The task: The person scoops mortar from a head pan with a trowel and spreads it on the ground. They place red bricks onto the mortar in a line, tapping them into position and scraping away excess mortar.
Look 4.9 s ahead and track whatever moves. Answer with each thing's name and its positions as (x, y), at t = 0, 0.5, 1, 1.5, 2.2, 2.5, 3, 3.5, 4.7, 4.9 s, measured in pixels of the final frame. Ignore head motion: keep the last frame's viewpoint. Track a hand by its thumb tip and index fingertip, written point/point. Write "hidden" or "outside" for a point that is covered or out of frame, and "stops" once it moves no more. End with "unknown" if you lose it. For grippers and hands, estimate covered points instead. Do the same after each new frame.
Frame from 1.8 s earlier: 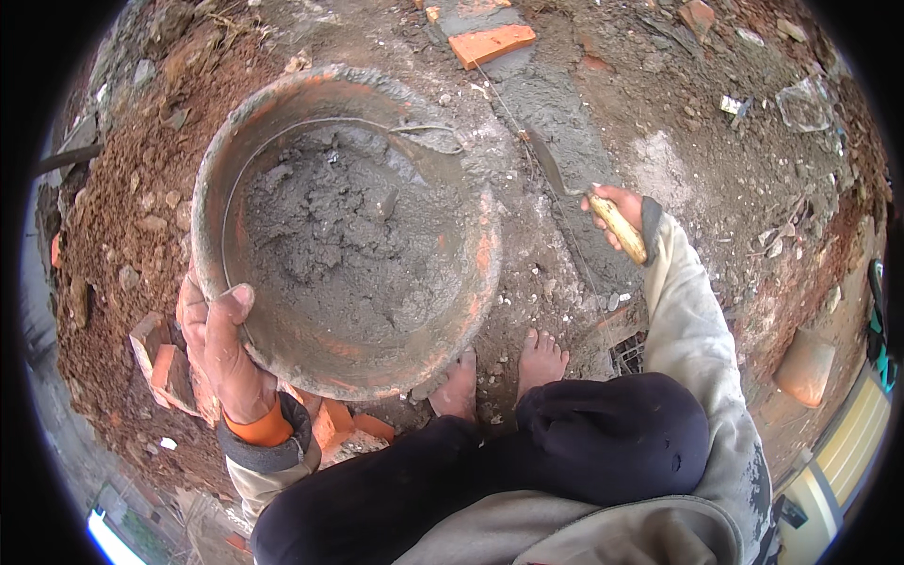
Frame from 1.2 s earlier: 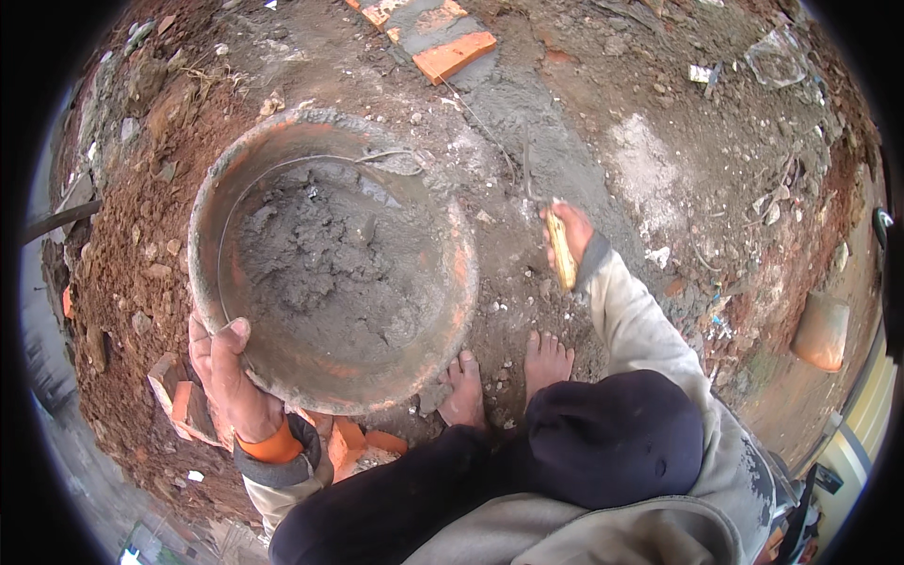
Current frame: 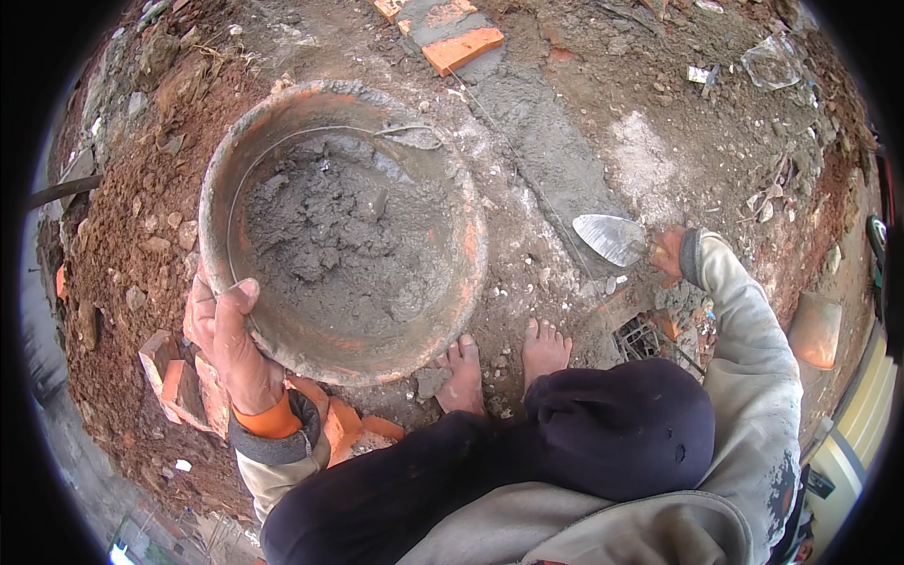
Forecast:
round mortar pan: (343, 233) (341, 235) (339, 240) (339, 239) (346, 262) (349, 261) (349, 259) (344, 255) stops
wooden-handled trowel: (633, 246) (647, 251) (654, 247) (670, 229) (650, 275) (667, 273) (675, 261) (655, 274) (693, 240) (648, 269)
left hand: (243, 287)/(228, 240) (240, 287)/(230, 242) (232, 287)/(231, 243) (229, 284)/(228, 243) (221, 280)/(229, 247) (219, 283)/(229, 250) (222, 280)/(232, 247) stops
right hand: (652, 255)/(659, 244) (664, 264)/(666, 255) (681, 265)/(683, 251) (693, 233)/(697, 219) (664, 282)/(664, 264) (678, 281)/(677, 260) (694, 274)/(696, 257) (685, 281)/(693, 274) (692, 289)/(700, 271) (686, 291)/(694, 273)

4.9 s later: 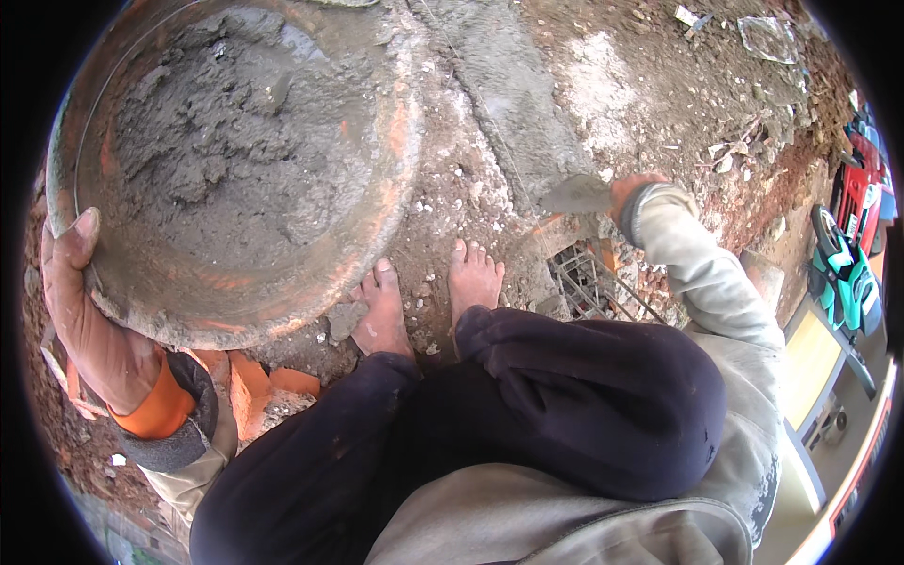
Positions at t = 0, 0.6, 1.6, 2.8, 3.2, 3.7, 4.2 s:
round mortar pan: (234, 162) (236, 150) (245, 108) (240, 442) (228, 482) stops
wooden-handled trowel: (596, 196) (657, 169) outside hidden (171, 476) (254, 514) (233, 491)
orange-red brick: hidden hidden (105, 312) (105, 312) (105, 312) (111, 292) (85, 235)
left hand: (81, 219)/(92, 166) (84, 218)/(93, 169) (113, 203)/(96, 123) (286, 494)/(283, 495) (233, 521)/(216, 498) (288, 523)/(278, 514) (190, 493)/(188, 491)
right hand: (638, 226)/(647, 208) (677, 211)/(688, 199) (519, 31)/(480, 4) (55, 405)/(52, 376) (197, 500)/(185, 478) (163, 335)/(110, 262) (66, 225)/(79, 226)

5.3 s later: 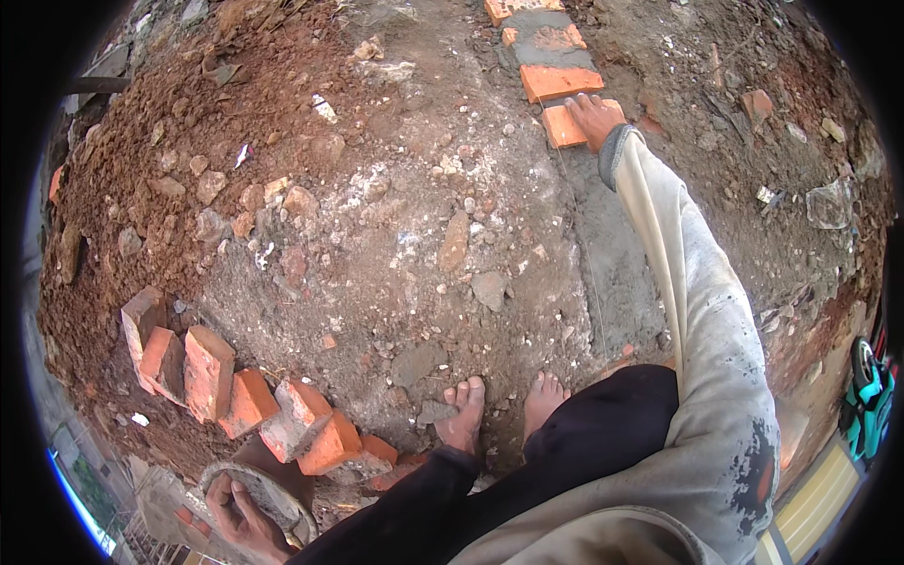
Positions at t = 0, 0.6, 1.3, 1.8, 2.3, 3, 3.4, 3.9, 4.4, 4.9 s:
left hand: (230, 479)/(229, 474) (230, 487)/(230, 480) (237, 474)/(241, 475) (234, 464)/(237, 461) (234, 454)/(236, 450) (238, 461)/(239, 456) (230, 437)/(233, 434) (232, 428)/(236, 428) (242, 427)/(243, 423) (282, 433)/(247, 417)
right hand: (597, 137)/(571, 100) (590, 129)/(562, 94) (596, 130)/(570, 96) (594, 128)/(571, 98) (590, 130)/(571, 96) (589, 136)/(567, 102) (583, 127)/(565, 99) (581, 126)/(565, 98) (584, 133)/(565, 100) (533, 132)/(523, 95)

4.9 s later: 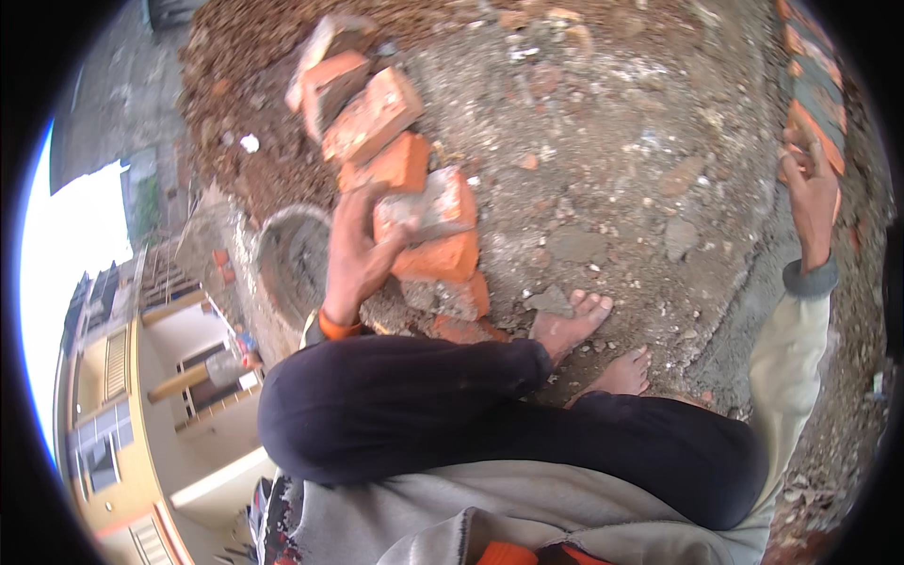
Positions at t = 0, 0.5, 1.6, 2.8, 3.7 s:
red brick with grey-white stains: (428, 208) (428, 208) (486, 247) (796, 222) (798, 223)
left hand: (410, 222)/(386, 187) (420, 211)/(375, 185) (511, 356)/(411, 101) (546, 228)/(553, 165) (575, 255)/(585, 197)
right hand: (784, 152)/(791, 119) (613, 268)/(599, 251) (489, 380)/(572, 167) (784, 245)/(787, 190) (768, 256)/(778, 250)

